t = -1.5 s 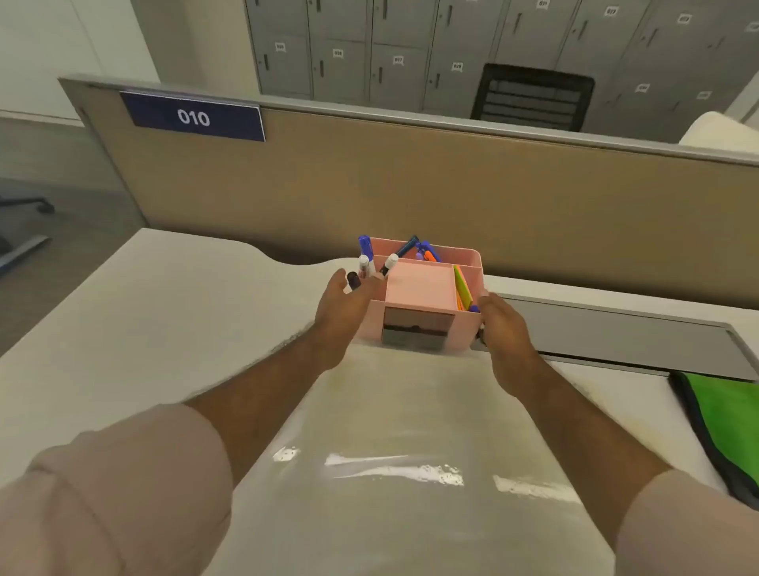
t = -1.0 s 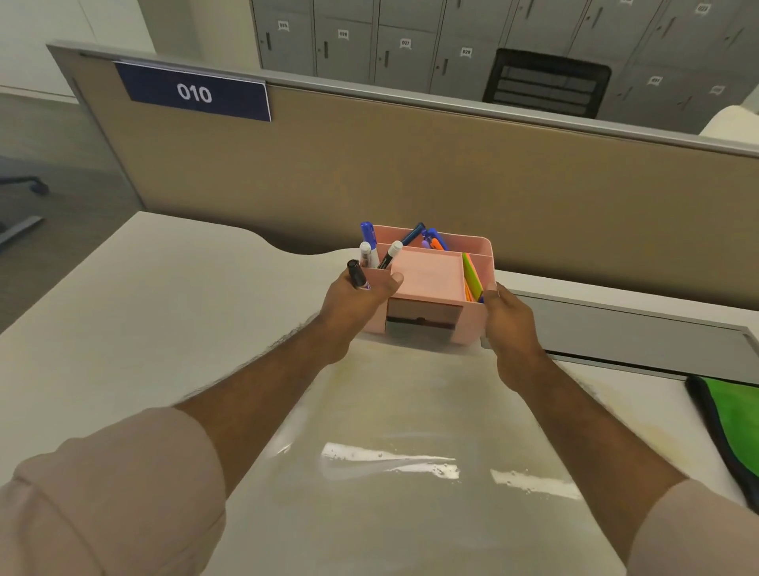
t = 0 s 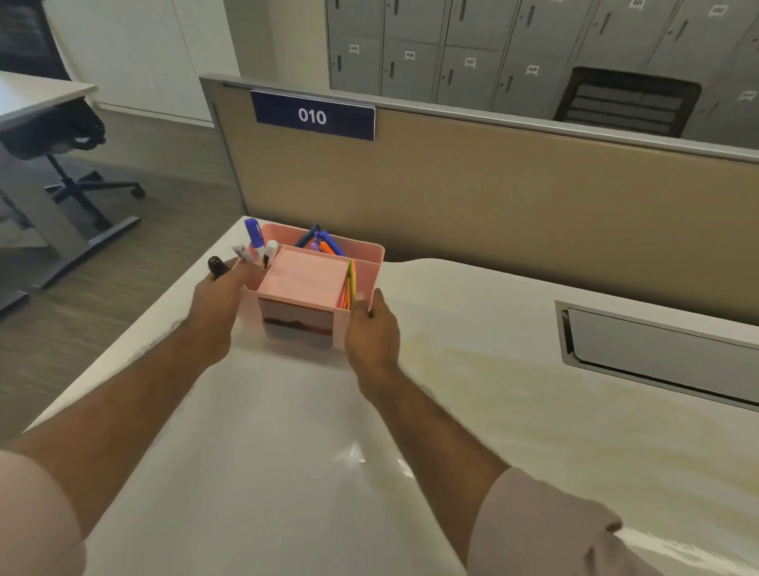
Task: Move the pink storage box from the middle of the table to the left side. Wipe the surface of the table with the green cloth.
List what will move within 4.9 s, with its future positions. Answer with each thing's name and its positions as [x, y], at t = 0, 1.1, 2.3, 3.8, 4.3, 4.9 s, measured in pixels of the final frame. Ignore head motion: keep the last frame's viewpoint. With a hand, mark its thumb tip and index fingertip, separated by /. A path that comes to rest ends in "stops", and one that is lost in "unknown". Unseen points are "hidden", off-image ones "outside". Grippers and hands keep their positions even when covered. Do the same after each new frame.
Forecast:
pink storage box with pens: [306, 291] [284, 287] stops
green cloth with black trim: outside outside outside [618, 400] [468, 420] [452, 391]
left hand: [260, 266]/[255, 271] [428, 329]/[405, 276] outside [562, 368]/[536, 344] [424, 390]/[417, 377] [442, 354]/[441, 324]
right hand: [360, 295]/[366, 288] [505, 347]/[529, 313] outside [661, 391]/[652, 379] [516, 408]/[509, 400] [448, 362]/[450, 331]

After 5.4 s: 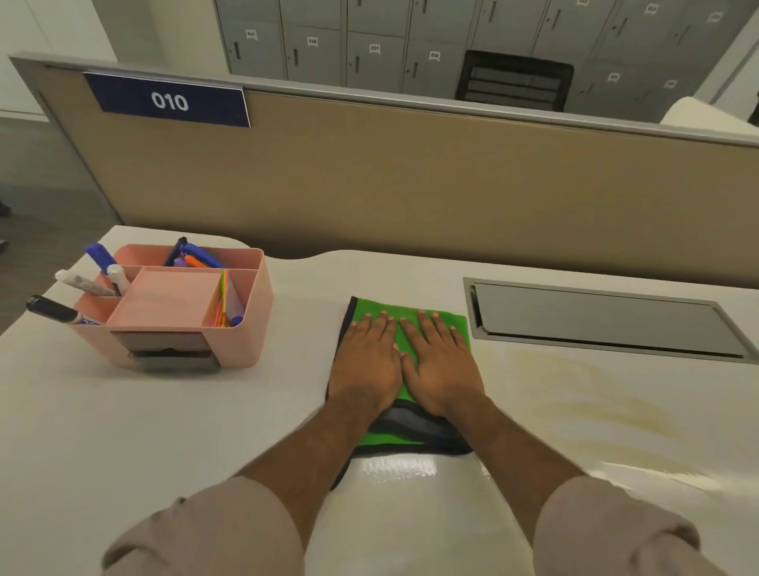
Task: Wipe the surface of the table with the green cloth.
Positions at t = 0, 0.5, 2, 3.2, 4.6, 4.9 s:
green cloth with black trim: [403, 378] [421, 414] [326, 460] [410, 564] outside outside
left hand: [396, 345]/[392, 316] [410, 375]/[406, 339] [312, 423]/[293, 383] [387, 527]/[374, 465] outside outside
right hand: [404, 351]/[407, 319] [417, 379]/[424, 342] [324, 424]/[313, 381] [404, 535]/[419, 458] outside/[289, 550] outside

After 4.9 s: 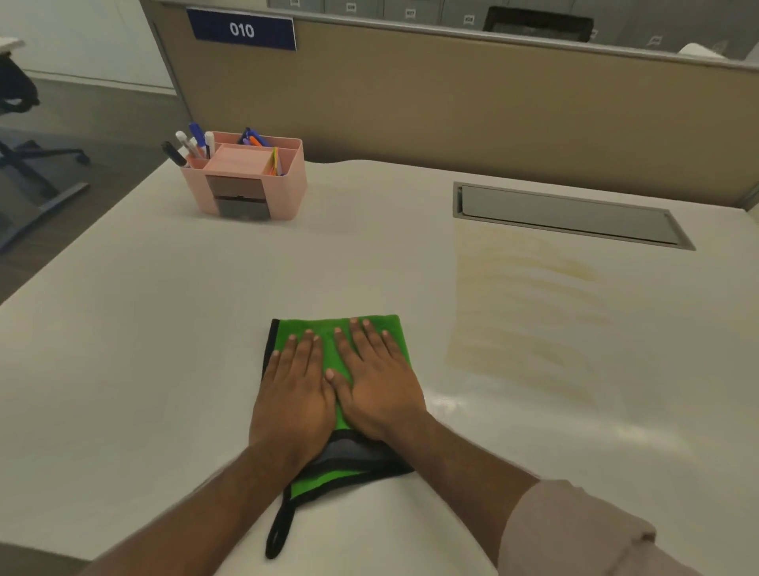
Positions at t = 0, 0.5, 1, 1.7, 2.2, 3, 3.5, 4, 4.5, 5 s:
green cloth with black trim: [337, 400] [366, 367] [391, 374] [490, 455] [614, 475] [505, 383] [429, 352] [499, 330] [551, 346] [595, 322]
left hand: [325, 372]/[313, 337] [361, 333]/[352, 303] [382, 346]/[373, 314] [489, 421]/[469, 372] [611, 434]/[590, 380] [502, 348]/[496, 314] [426, 320]/[421, 291] [499, 300]/[494, 269] [558, 317]/[547, 283] [599, 290]/[590, 263]
right hand: [332, 367]/[342, 326] [369, 331]/[377, 297] [391, 344]/[405, 308] [495, 419]/[499, 369] [616, 435]/[621, 388] [506, 344]/[512, 309] [432, 312]/[431, 284] [503, 298]/[506, 272] [560, 319]/[560, 293] [600, 292]/[600, 271]

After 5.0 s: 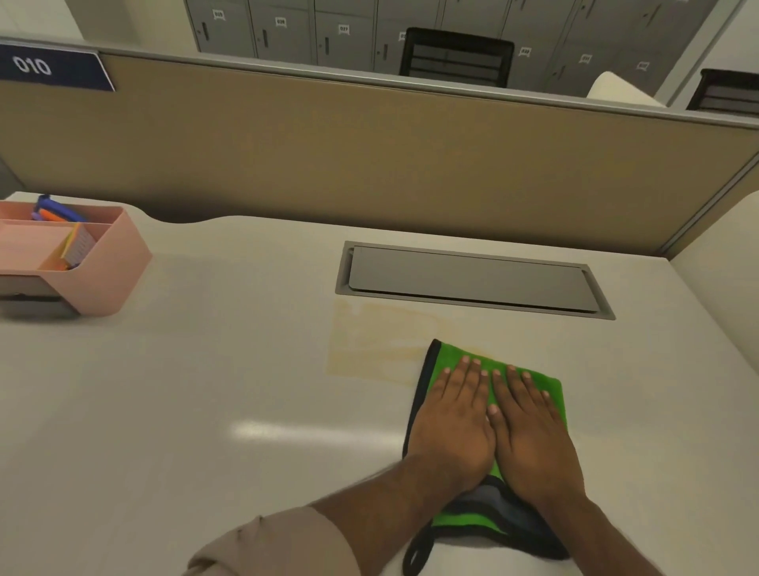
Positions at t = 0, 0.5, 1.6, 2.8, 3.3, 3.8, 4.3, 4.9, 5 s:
green cloth with black trim: [490, 449] [463, 361] [288, 414] [215, 521] outside outside outside [270, 452] [270, 452]
left hand: [493, 408]/[485, 364] [457, 325]/[454, 296] [282, 387]/[276, 351] [215, 475]/[231, 416] outside/[238, 506] [274, 531]/[281, 463] [249, 516]/[252, 440] outside outside
right hand: [496, 406]/[500, 369] [463, 323]/[469, 298] [291, 374]/[294, 338] [232, 461]/[251, 407] [235, 563]/[251, 490] [280, 527]/[295, 459] [265, 488]/[299, 422] [57, 301]/[122, 285] [51, 282]/[113, 272]

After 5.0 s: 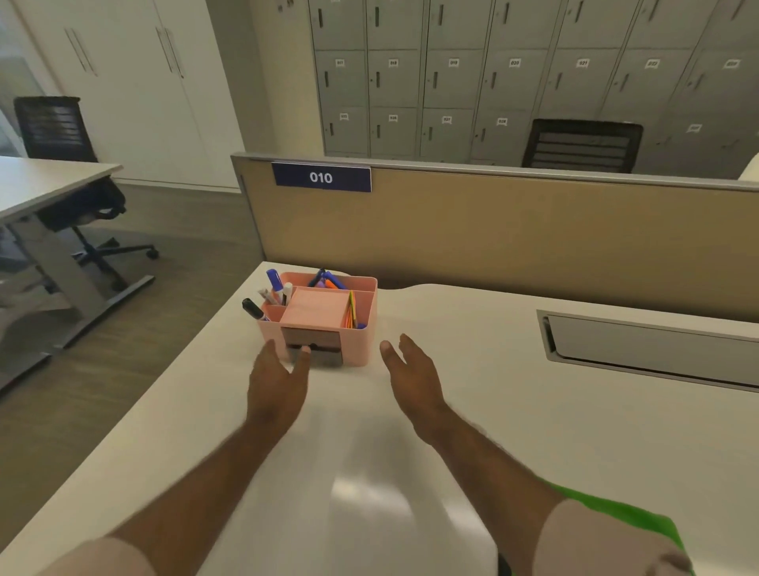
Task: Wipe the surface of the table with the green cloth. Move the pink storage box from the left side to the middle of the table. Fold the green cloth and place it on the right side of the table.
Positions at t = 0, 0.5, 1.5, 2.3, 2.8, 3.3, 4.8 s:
pink storage box with pens: [319, 321] [321, 319] [486, 306] [503, 309] stops
green cloth with black trim: [611, 523] [611, 523] [611, 523] [611, 523] [611, 523] [611, 523] outside
left hand: [308, 345]/[282, 338] [278, 301]/[268, 317] [440, 295]/[435, 302] [456, 300]/[451, 305] [460, 298]/[452, 305] [497, 403]/[478, 386] [739, 546]/[721, 558]
right hand: [384, 340]/[401, 333] [359, 313]/[369, 310] [542, 307]/[527, 300] [556, 309]/[539, 310] [557, 308]/[539, 313] [632, 440]/[635, 426] outside

